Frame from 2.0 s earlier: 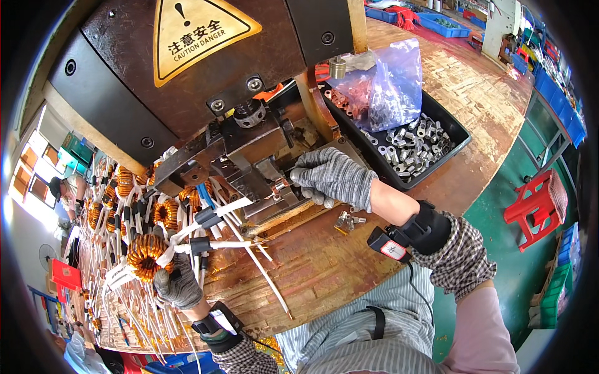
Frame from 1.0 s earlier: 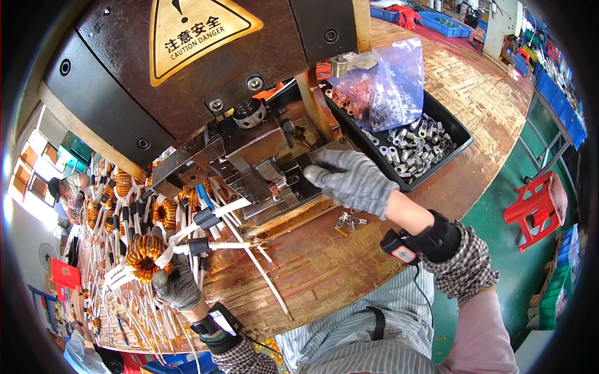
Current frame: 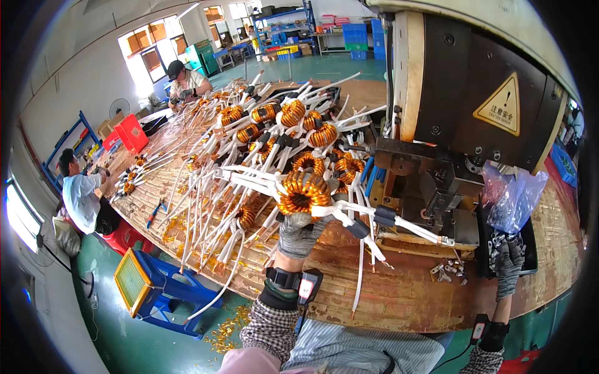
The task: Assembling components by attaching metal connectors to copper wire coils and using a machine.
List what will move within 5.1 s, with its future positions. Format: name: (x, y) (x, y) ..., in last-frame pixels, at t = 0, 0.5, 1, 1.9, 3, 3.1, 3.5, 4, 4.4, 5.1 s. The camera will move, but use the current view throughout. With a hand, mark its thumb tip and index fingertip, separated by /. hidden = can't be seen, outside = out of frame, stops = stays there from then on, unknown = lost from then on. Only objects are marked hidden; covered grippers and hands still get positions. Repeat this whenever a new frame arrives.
copper wire coil with white leads: (303, 194) (299, 227) (494, 233) (568, 229) stops
copper wire coil with white leads: hidden hidden hidden hidden (242, 106) (231, 98) (184, 69) (152, 89) (262, 252) (410, 311)
left hand: (306, 219)/(314, 185) (271, 255)/(270, 224) (437, 268)/(436, 202) (323, 252)/(320, 225) (251, 117)/(249, 106) (239, 101)/(238, 94) (183, 68)/(180, 71) (125, 130)/(136, 105) (349, 148)/(375, 107) (531, 235)/(550, 201)
right hand: (503, 249)/(505, 243) (381, 273)/(396, 229) (465, 323)/(444, 303) (558, 245)/(562, 237) (514, 275)/(511, 274) (512, 272)/(509, 272) (518, 274)/(518, 269) (517, 290)/(525, 275) (342, 344)/(343, 275) (357, 259)/(350, 270)

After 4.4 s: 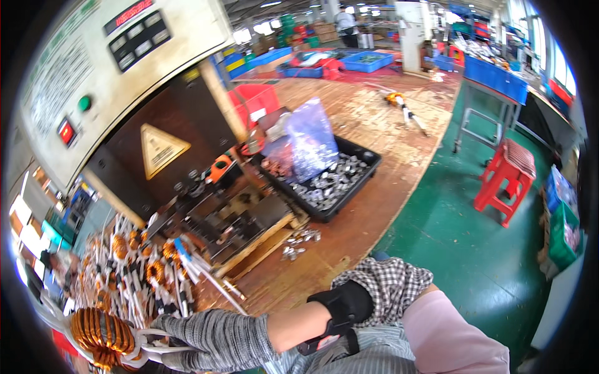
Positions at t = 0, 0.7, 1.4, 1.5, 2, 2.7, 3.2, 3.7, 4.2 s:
copper wire coil with white leads: (103, 337) (260, 312) (179, 320) (192, 305) (186, 309) (200, 312) (200, 328) (197, 324) (170, 317)
left hand: (104, 273)/(103, 239) (210, 217)/(224, 165) (193, 318)/(189, 281) (187, 324)/(176, 305) (179, 320)/(177, 307) (204, 337)/(202, 338) (204, 349)/(200, 345) (204, 344)/(197, 345) (157, 337)/(151, 309)
right hand: (173, 364)/(154, 330) (222, 305)/(227, 315) (260, 325)/(264, 319) (268, 319)/(270, 309) (250, 297)/(258, 286) (267, 298)/(269, 303) (255, 315)/(265, 322) (257, 317)/(265, 317) (242, 330)/(252, 316)

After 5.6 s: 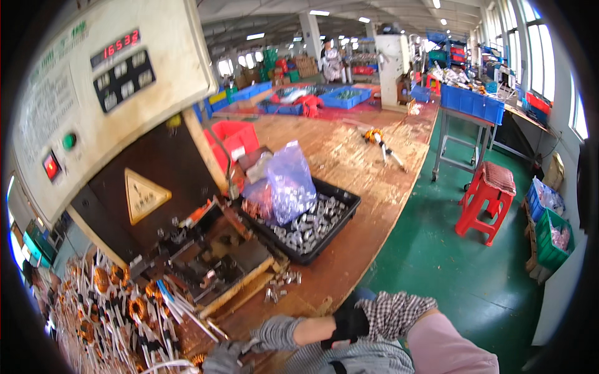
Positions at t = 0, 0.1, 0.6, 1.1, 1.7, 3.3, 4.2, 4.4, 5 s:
silver metal ring connector: hidden hidden hidden hidden hidden (273, 333) (250, 320) (254, 325) (261, 328)
left hand: (260, 353)/(253, 336) (251, 356)/(244, 345) (254, 353)/(248, 343) (266, 347)/(267, 334) (268, 343)/(264, 331) (272, 343)/(268, 333) (239, 336)/(235, 327) (276, 347)/(273, 328) (285, 334)/(282, 325)
right hand: (256, 349)/(261, 342) (255, 346)/(258, 339) (297, 256)/(299, 253) (319, 221)/(313, 218) (306, 280)/(297, 276) (283, 334)/(278, 326) (290, 331)/(287, 326) (290, 329)/(285, 324) (282, 287)/(282, 279)

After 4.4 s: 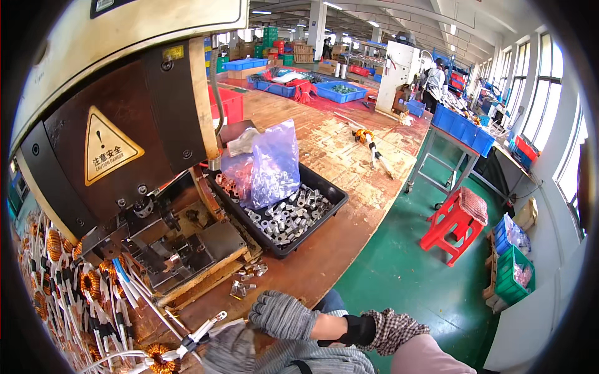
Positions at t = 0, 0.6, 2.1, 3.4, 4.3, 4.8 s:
silver metal ring connector: (221, 316) (227, 319) (238, 324) stops
left hand: (247, 345)/(245, 324) (253, 329)/(250, 318) (262, 325)/(262, 319) (261, 335)/(258, 320) (170, 330)/(166, 318) (179, 289)/(170, 262)
right hand: (260, 324)/(255, 318) (256, 277)/(256, 267) (287, 313)/(286, 307) (275, 329)/(269, 318) (228, 343)/(219, 340) (216, 347)/(210, 347)

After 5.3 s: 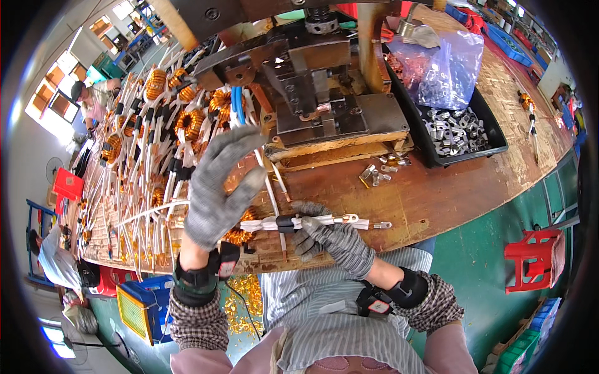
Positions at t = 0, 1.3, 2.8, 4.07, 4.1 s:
copper wire coil with white leads: (240, 227) (161, 197) (195, 152) (196, 160) (197, 160)
silver metal ring connector: (350, 219) (351, 175) (341, 131) (317, 129) (318, 129)
silver metal ring connector: (383, 225) (372, 190) (344, 247) (348, 219) (348, 220)
left hand: (267, 173)/(263, 140) (156, 240)/(168, 181) (202, 174)/(214, 147) (203, 173)/(213, 152) (203, 173)/(213, 152)
right hand: (308, 220)/(293, 213) (409, 209)/(387, 194) (354, 126)/(351, 119) (370, 112)/(370, 109) (380, 110)/(380, 106)

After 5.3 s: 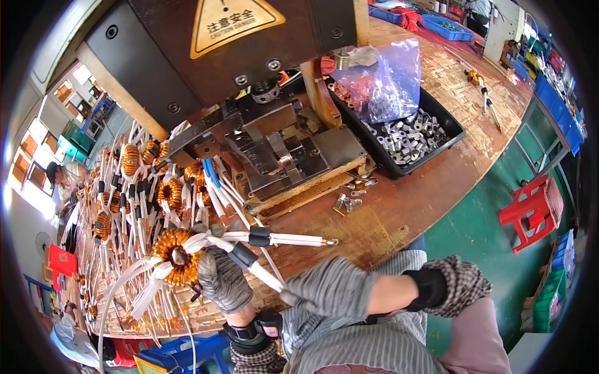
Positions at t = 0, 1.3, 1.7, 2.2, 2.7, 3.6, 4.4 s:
copper wire coil with white leads: (179, 257) (162, 257) (158, 265) (146, 236) (149, 232) (150, 239) (134, 265)
silver metal ring connector: (330, 242) (283, 267) (278, 271) (263, 246) (264, 247) (267, 245) (295, 264)
silver metal ring connector: hidden (315, 199) (307, 188) (284, 171) (284, 169) (285, 181) (264, 331)
left hand: (202, 265)/(198, 241) (190, 278)/(167, 234) (181, 256)/(181, 239) (163, 257)/(159, 223) (169, 257)/(160, 221) (170, 254)/(163, 220) (124, 305)/(123, 238)
right hand: (290, 300)/(280, 283) (326, 189)/(326, 200) (318, 172)/(318, 184) (292, 158)/(296, 170) (294, 160)/(295, 169) (397, 138)/(401, 136) (392, 134)/(397, 130)

